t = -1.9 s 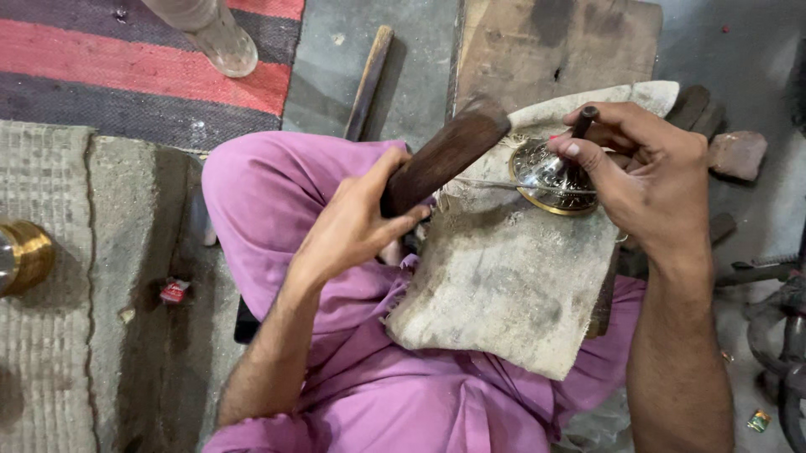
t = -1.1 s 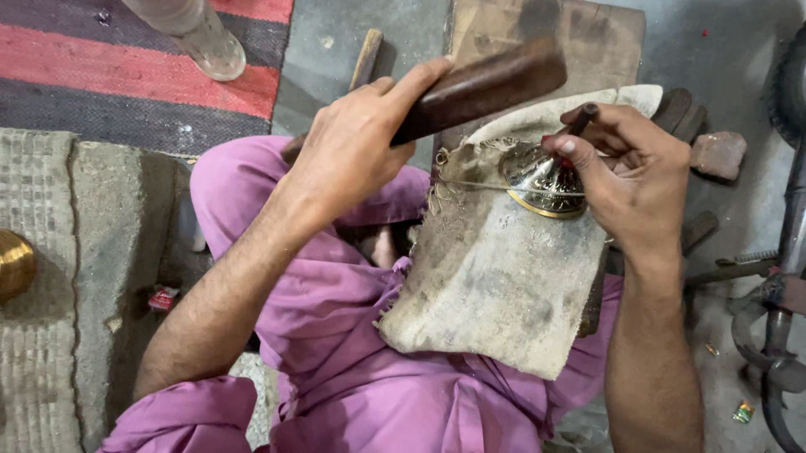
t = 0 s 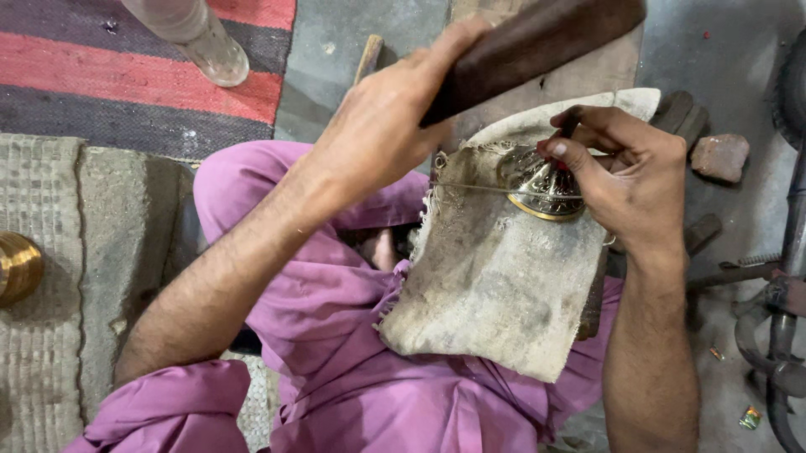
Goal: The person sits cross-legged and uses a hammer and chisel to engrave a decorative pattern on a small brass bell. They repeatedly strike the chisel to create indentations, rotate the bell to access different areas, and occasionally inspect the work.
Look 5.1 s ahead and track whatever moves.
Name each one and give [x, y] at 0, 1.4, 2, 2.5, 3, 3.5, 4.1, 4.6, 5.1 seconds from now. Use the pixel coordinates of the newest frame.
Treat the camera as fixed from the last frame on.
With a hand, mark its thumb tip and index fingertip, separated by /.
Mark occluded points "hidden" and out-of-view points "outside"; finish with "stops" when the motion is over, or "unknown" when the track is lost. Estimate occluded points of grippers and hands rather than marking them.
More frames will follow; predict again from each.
dark wooden mallet stick: [485, 73] [450, 128] [453, 154] [478, 121] [467, 110] [468, 117] [484, 112] [481, 100] [531, 84]
thin metal chisel: [562, 138] [603, 126] [552, 130] [535, 140] [539, 136] [541, 141] [543, 137] stops
left hand: [448, 120]/[478, 29] [439, 167]/[423, 89] [442, 188]/[430, 118] [426, 130]/[464, 50] [416, 137]/[443, 53] [403, 109]/[470, 46] [414, 103]/[485, 48] [411, 99]/[481, 35] [444, 109]/[487, 15]
right hand: [555, 141]/[565, 121] [593, 117]/[593, 107] [548, 135]/[546, 113] [531, 148]/[530, 129] [532, 141]/[536, 116] [532, 138]/[535, 117] [540, 133]/[541, 116] [540, 135]/[540, 106] [537, 138]/[534, 116]

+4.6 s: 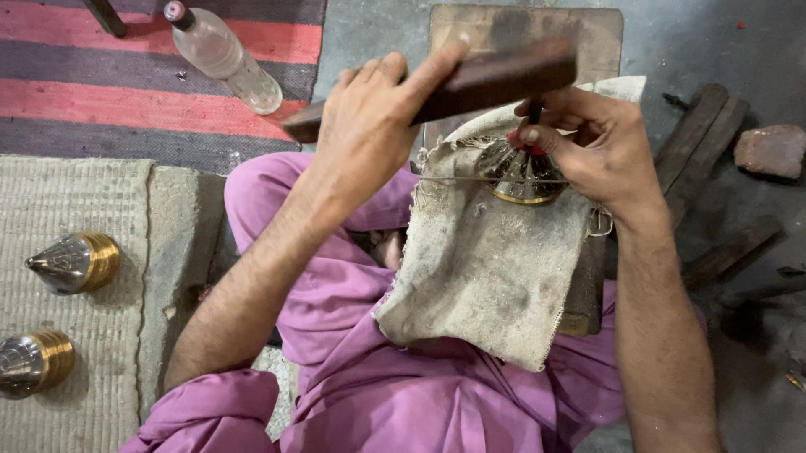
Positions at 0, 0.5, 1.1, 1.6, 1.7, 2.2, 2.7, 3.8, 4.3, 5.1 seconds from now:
dark wooden mallet stick: [435, 91] [446, 62] [398, 100] [380, 228] [361, 250] [361, 250] [361, 250] [410, 120] [400, 116] [398, 94]
thin metal chisel: [531, 132] [531, 129] [533, 126] [671, 146] [640, 165] [630, 178] [715, 150] [537, 129] [541, 122] [541, 132]
engraved conical brass bell: [524, 174] [524, 174] [524, 174] [524, 174] [524, 174] [529, 157] [528, 165] [524, 172] stops
left hand: [404, 106]/[454, 41] [426, 109]/[442, 20] [376, 108]/[423, 55] [418, 233]/[413, 168] [463, 212]/[448, 143] [552, 185]/[537, 108] [525, 200]/[525, 116] [423, 161]/[428, 83] [403, 148]/[422, 77] [417, 114]/[455, 45]
right hand: [529, 130]/[526, 102] [527, 133]/[522, 113] [534, 134]/[532, 125] [674, 127]/[676, 124] [637, 143]/[642, 139] [600, 148]/[615, 134] [704, 146]/[730, 128] [535, 129]/[533, 106] [531, 128]/[537, 108] [535, 128]/[542, 114]

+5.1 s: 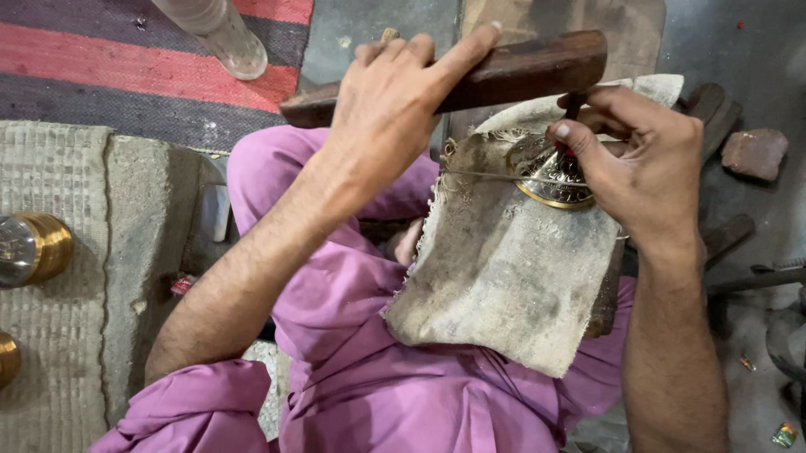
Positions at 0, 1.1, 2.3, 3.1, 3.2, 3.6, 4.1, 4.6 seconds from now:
dark wooden mallet stick: [447, 84] [471, 71] [444, 111] [458, 92] [455, 95] [450, 90] [475, 75] [460, 97]
thin metal chisel: [567, 128] [563, 123] [542, 133] [555, 129] [553, 126] [554, 127] [553, 126] [551, 133]
left hand: [435, 98]/[492, 25] [437, 93]/[481, 19] [419, 123]/[450, 53] [420, 120]/[442, 25] [415, 117]/[460, 35] [416, 104]/[469, 32] [425, 110]/[472, 29] [434, 106]/[473, 25]
right hand: [562, 124]/[571, 110] [560, 126]/[565, 104] [543, 140]/[537, 113] [548, 128]/[550, 105] [548, 128]/[549, 106] [551, 129]/[549, 110] [554, 128]/[548, 111] [546, 132]/[545, 113]

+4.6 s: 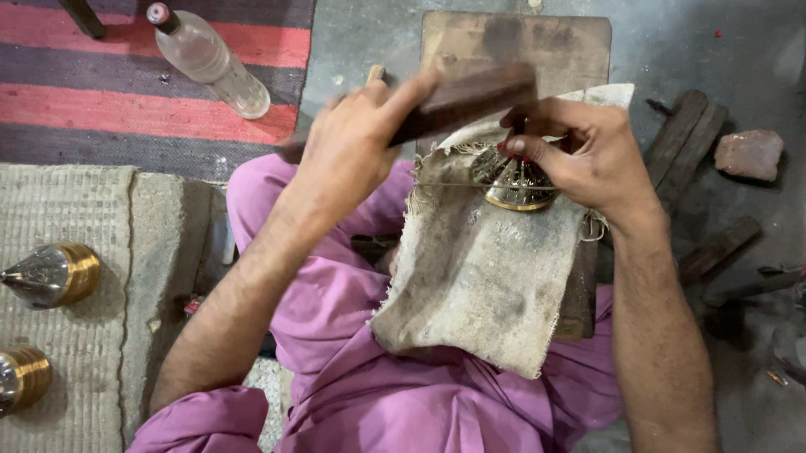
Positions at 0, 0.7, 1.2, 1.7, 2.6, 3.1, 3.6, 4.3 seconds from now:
dark wooden mallet stick: [416, 116] [385, 153] [364, 251] [363, 261] [363, 261] [363, 261] [367, 212] [406, 134]
thin metal chisel: [519, 145] [588, 114] [629, 187] [610, 197] [668, 159] [526, 153] stops
left hand: [406, 127]/[426, 54] [383, 186]/[388, 116] [461, 218]/[444, 145] [531, 197]/[510, 114] [529, 219]/[524, 126] [369, 208]/[371, 184] [382, 245]/[371, 207] [383, 167]/[407, 98]
right hand: [515, 144]/[511, 126] [580, 106]/[577, 103] [634, 157]/[632, 165] [592, 165]/[604, 152] [662, 158]/[668, 153] [516, 159]/[516, 134] [514, 152]/[518, 128] [518, 145]/[521, 121]

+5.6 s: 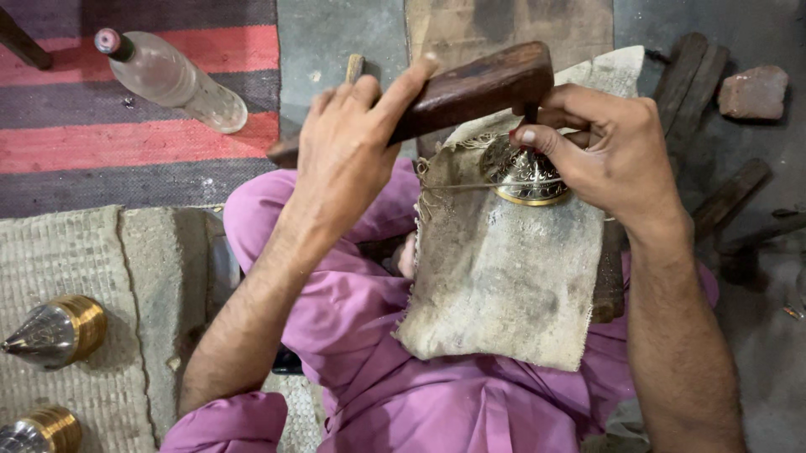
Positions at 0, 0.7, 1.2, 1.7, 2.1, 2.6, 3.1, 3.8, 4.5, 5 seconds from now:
dark wooden mallet stick: [422, 109] [417, 89] [396, 112] [399, 143] [404, 130] [395, 93] [431, 100] [425, 106] [429, 97] [378, 202]
thin metal chisel: [530, 136] [526, 128] [532, 127] [523, 140] [505, 140] [517, 136] [518, 134] [520, 141] [518, 134] [637, 90]
left hand: [399, 130]/[425, 54] [397, 126]/[412, 44] [384, 153]/[381, 73] [410, 180]/[378, 98] [363, 155]/[391, 79] [398, 143]/[370, 55] [382, 133]/[423, 59] [393, 131]/[434, 45] [394, 122]/[426, 40] [388, 243]/[387, 182]
right hand: [519, 135]/[526, 117] [523, 135]/[519, 114] [525, 136]/[518, 107] [515, 149]/[509, 121] [509, 154]/[499, 132] [516, 140]/[512, 114] [512, 141]/[513, 120] [515, 140]/[510, 118] [519, 140]/[510, 120] [638, 81]/[634, 81]

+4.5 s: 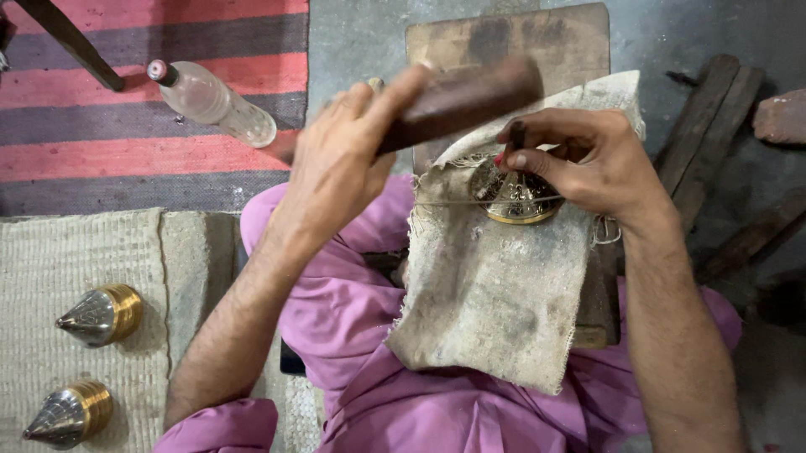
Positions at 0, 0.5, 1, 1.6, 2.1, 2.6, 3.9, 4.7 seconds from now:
dark wooden mallet stick: [418, 118] [378, 215] [371, 270] [371, 270] [399, 258] [382, 215] [410, 125] [410, 120]
thin metal chisel: [518, 155] [648, 113] [650, 171] [692, 141] [553, 140] [527, 150] stops
left hand: [393, 141]/[416, 67] [388, 254]/[391, 197] [522, 220]/[479, 136] [526, 227]/[535, 135] [420, 261]/[411, 215] [407, 244]/[386, 199] [393, 157]/[412, 82] [391, 140]/[418, 74]
right hand: [518, 160]/[510, 141] [649, 104]/[644, 104] [645, 149]/[653, 141] [690, 139]/[700, 124] [545, 149]/[543, 127] [518, 153]/[519, 127] [522, 153]/[520, 124] [522, 147]/[516, 121]

